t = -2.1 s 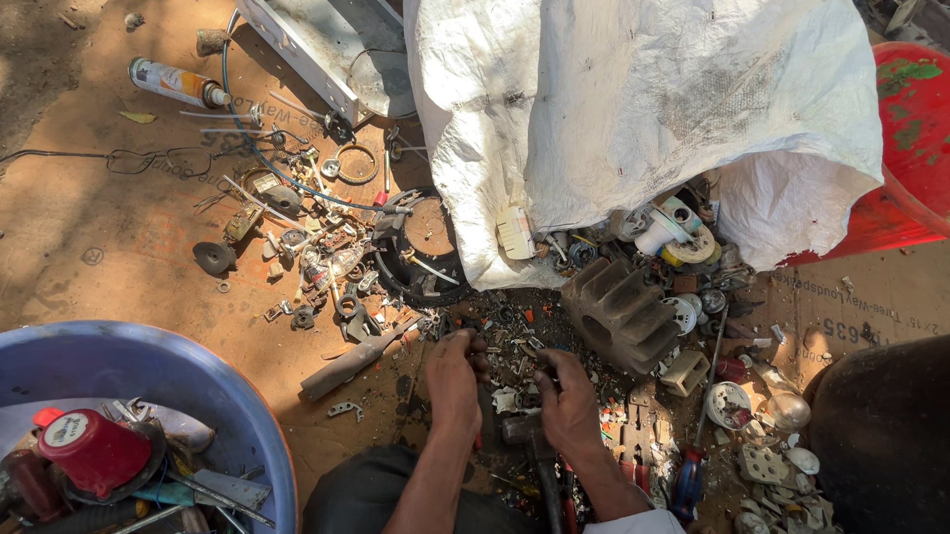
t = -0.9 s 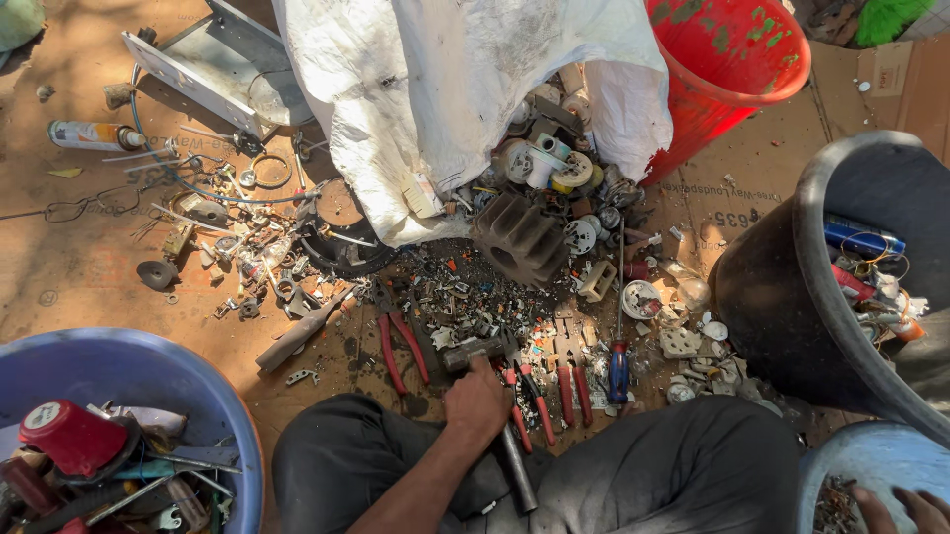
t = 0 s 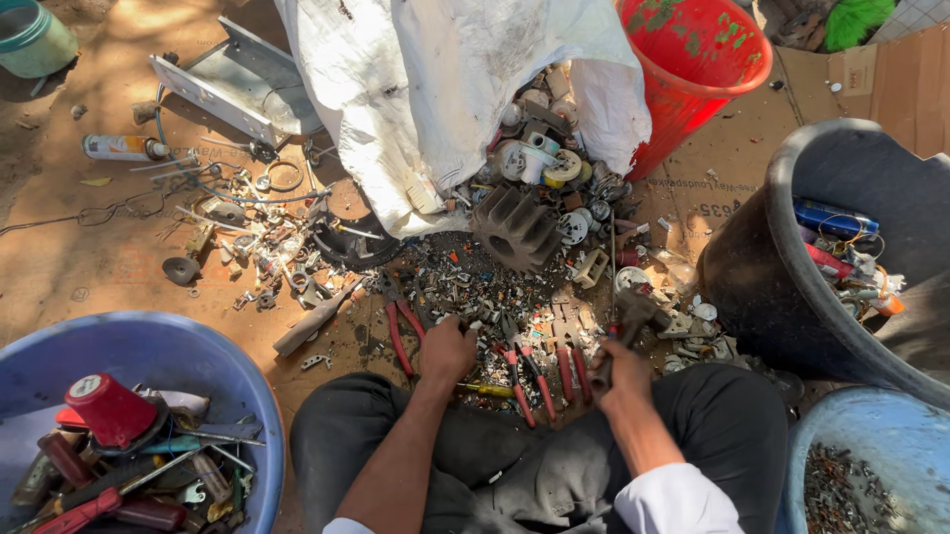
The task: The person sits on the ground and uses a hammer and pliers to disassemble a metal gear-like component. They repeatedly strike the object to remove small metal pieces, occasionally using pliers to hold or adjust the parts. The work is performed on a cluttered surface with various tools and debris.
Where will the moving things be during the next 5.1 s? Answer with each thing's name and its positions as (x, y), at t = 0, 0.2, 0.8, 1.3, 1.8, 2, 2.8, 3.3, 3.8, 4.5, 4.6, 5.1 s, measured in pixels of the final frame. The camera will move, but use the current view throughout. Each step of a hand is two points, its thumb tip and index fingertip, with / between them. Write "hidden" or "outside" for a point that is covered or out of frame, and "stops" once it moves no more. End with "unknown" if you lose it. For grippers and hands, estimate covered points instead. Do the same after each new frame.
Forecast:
red-handled pliers: (401, 322) (402, 300) (418, 318) (482, 365) (516, 349) (513, 343) (493, 354) (391, 356) hidden hidden hidden hidden
red and black cutting pliers: (524, 374) (524, 374) (528, 358) (512, 355) (536, 344) (531, 342) (519, 347) (409, 341) hidden hidden hidden hidden
small yellow screwdriver: (490, 390) (490, 390) (490, 390) (490, 390) (490, 390) (490, 390) (490, 390) (490, 390) hidden hidden hidden (375, 276)
wooden-handled chisel: (313, 322) (313, 322) (313, 322) (313, 322) (313, 322) (313, 322) (335, 311) (265, 444) hidden hidden hidden hidden
dark flat metal tool: (440, 339) (440, 339) (440, 339) (440, 339) (434, 318) (435, 309) (316, 306) (274, 419) hidden hidden hidden hidden
heap of small scrap fragments: (478, 297) (478, 297) (478, 297) (478, 297) (478, 297) (478, 297) (478, 297) (478, 297) (478, 297) (481, 308) (474, 307) (413, 285)
left hand: (473, 332)/(461, 329) (444, 320)/(423, 309) (425, 325)/(383, 311) (488, 331)/(484, 358) (435, 333)/(426, 337) (445, 330)/(427, 336) (334, 317)/(323, 318) (285, 443)/(270, 458) (337, 493)/(326, 498) (461, 340)/(457, 343) (460, 344)/(457, 347) (389, 268)/(368, 267)
right hand: (599, 344)/(601, 345) (609, 336)/(613, 337) (532, 384)/(547, 366) (509, 378)/(506, 351) (521, 369)/(522, 339) (518, 368)/(517, 343) (508, 378)/(505, 349) (427, 375)/(415, 354) (466, 334)/(487, 318) (526, 293)/(543, 291) (510, 293)/(534, 285) (398, 285)/(425, 263)

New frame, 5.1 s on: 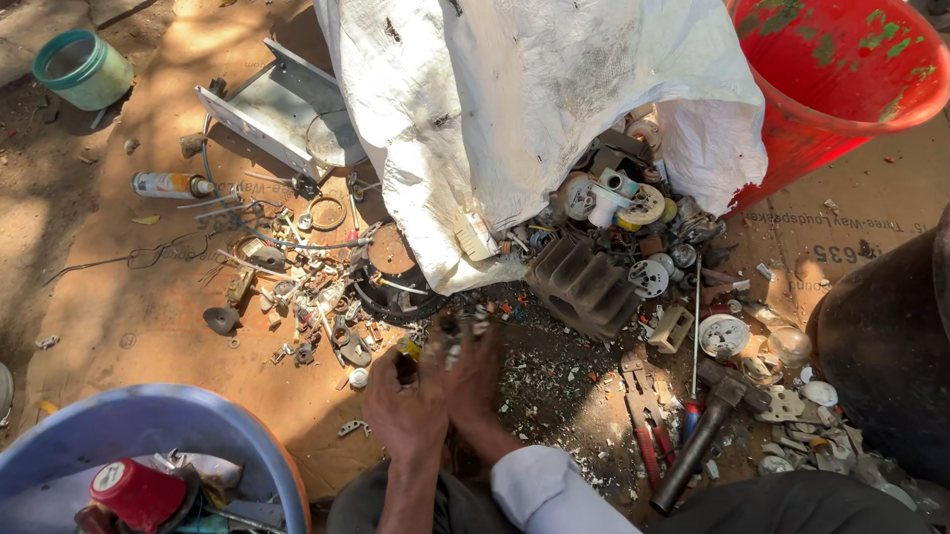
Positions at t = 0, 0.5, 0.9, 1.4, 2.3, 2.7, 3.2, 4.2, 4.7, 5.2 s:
small yellow screwdriver: (407, 352) (317, 358) (309, 365) (302, 365) (271, 405) (249, 427) (243, 428) (251, 418) (265, 407) (279, 387)
heap of small scrap fragments: (453, 329) (416, 359) (384, 359) (324, 293) (301, 308) (328, 306) (328, 299) (319, 302) (323, 305) (329, 303)
left hand: (422, 351)/(398, 347) (331, 358)/(333, 365) (322, 366)/(324, 369) (313, 372)/(301, 363) (283, 422)/(283, 405) (266, 437)/(262, 417) (263, 432)/(264, 415) (276, 423)/(274, 405) (286, 408)/(292, 390) (300, 391)/(307, 376)
right hand: (435, 345)/(466, 318) (466, 308)/(484, 280) (402, 377)/(437, 331) (322, 350)/(331, 301) (329, 275)/(325, 264) (318, 361)/(312, 349) (305, 346)/(299, 328) (317, 342)/(322, 331) (240, 308)/(240, 297) (295, 306)/(303, 295)

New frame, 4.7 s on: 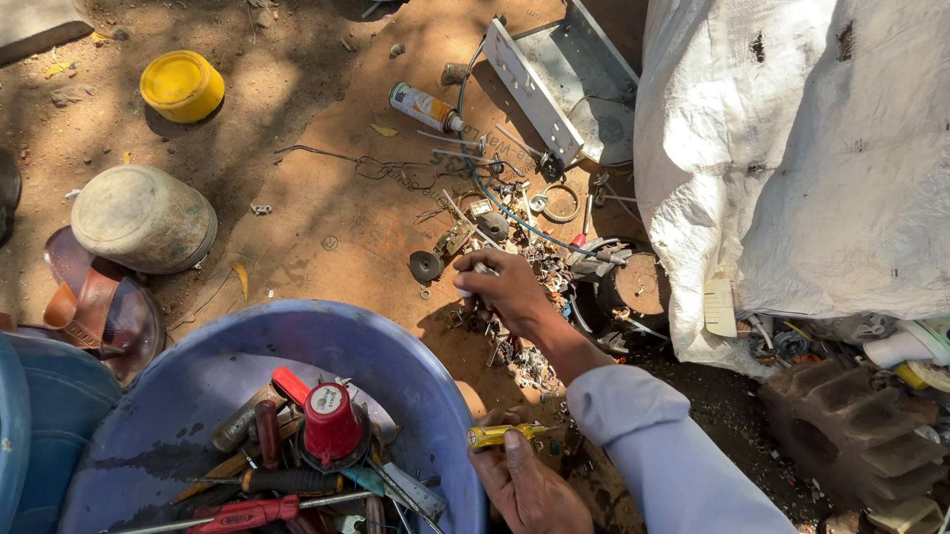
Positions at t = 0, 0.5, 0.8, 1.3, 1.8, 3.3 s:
small yellow screwdriver: (505, 435) (522, 418) (517, 411) (529, 421) (623, 393) (589, 382)
left hand: (504, 434)/(503, 410) (521, 421)/(520, 400) (517, 414)/(525, 404) (527, 414)/(532, 409) (630, 397)/(627, 387) (587, 376)/(589, 370)
right hand: (463, 287)/(458, 272) (516, 311)/(523, 301) (808, 522)/(813, 513) outside (739, 503)/(812, 508) (607, 503)/(654, 459)

